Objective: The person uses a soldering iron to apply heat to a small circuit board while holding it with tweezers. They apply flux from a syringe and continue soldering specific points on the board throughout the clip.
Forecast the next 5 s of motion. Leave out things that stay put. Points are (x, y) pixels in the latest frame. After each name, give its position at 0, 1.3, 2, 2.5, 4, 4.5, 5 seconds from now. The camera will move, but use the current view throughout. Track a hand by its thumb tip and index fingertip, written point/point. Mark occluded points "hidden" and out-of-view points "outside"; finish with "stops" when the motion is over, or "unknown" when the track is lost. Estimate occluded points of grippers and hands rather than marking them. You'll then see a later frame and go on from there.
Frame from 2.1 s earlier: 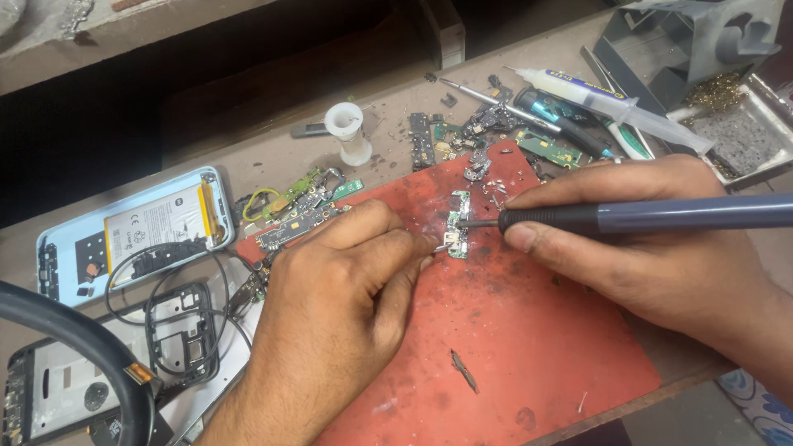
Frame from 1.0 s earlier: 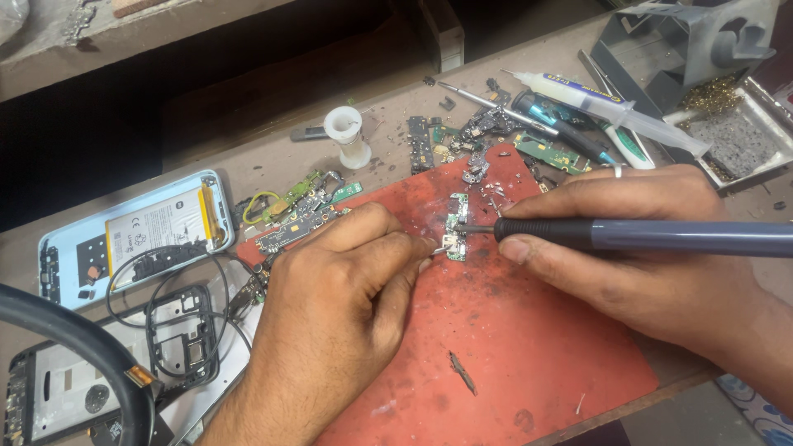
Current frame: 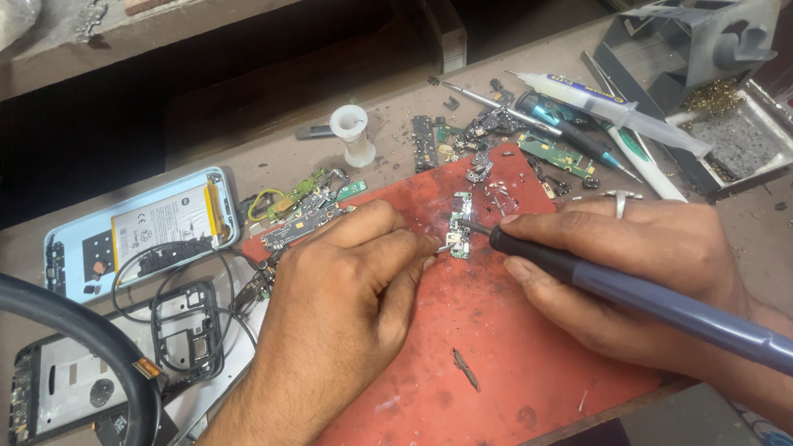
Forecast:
blue and black soldering iron: (579, 273) (581, 113) (550, 92) (536, 92) (522, 99) (504, 97) (505, 97)
right hand: (518, 265)/(512, 227) (532, 164)/(506, 147) (523, 130)/(509, 140) (512, 142)/(505, 144) (486, 142)/(481, 152) (482, 144)/(492, 165) (478, 142)/(491, 162)

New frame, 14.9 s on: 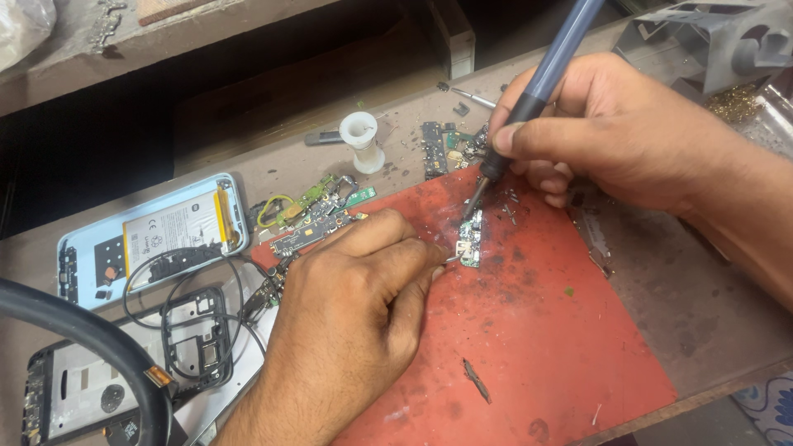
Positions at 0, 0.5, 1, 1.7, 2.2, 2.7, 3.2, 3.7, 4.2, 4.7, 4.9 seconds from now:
blue and black soldering iron: (535, 95) (529, 101) (526, 106) (516, 104) (513, 101) (511, 102) (513, 99) (513, 102) (512, 107) (517, 98) (515, 100)
right hand: (504, 144)/(499, 150) (503, 151)/(495, 157) (501, 156)/(497, 163) (496, 158)/(492, 165) (493, 157)/(503, 161) (495, 156)/(497, 160) (494, 154)/(501, 159) (496, 157)/(504, 161) (493, 163)/(498, 165) (497, 152)/(501, 149) (498, 157)/(502, 153)

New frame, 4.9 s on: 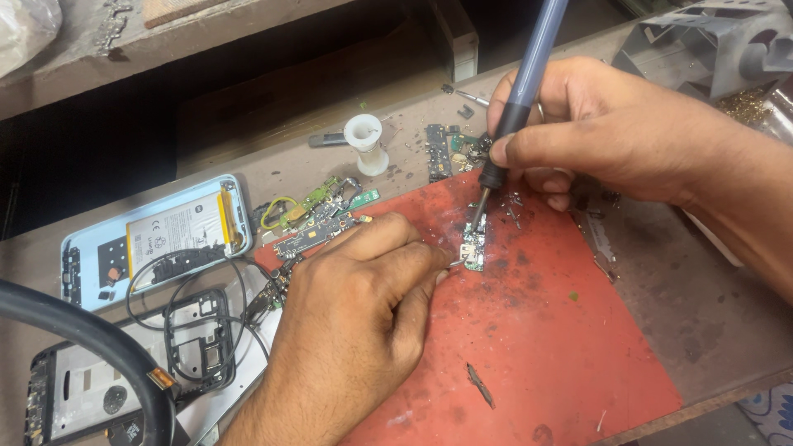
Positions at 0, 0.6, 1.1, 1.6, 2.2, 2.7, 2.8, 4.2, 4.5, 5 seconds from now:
blue and black soldering iron: (519, 103) (546, 69) (648, 156) (638, 179) (628, 181) stops
right hand: (502, 159)/(505, 155) (520, 118)/(504, 106) (577, 198)/(570, 182) (563, 213)/(562, 201) (557, 214)/(548, 205) (553, 218)/(543, 211) (552, 218)/(542, 210) stops

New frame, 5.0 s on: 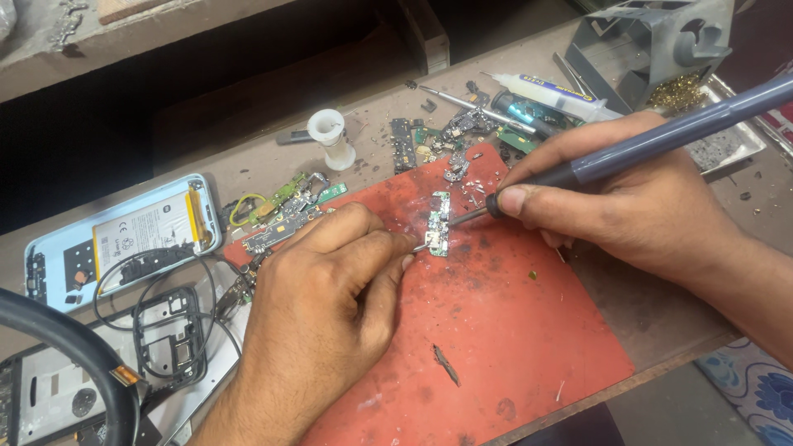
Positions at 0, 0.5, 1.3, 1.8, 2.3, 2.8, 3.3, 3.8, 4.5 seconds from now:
blue and black soldering iron: (575, 170) (576, 169) (578, 169) (601, 155) (581, 182) (573, 184) stops
right hand: (510, 201)/(503, 192) (512, 203)/(505, 194) (517, 201)/(511, 195) (529, 176)/(519, 165) (519, 217)/(510, 206) (513, 221)/(505, 206) (508, 222)/(506, 202) (513, 228)/(504, 209) (508, 220)/(500, 204)

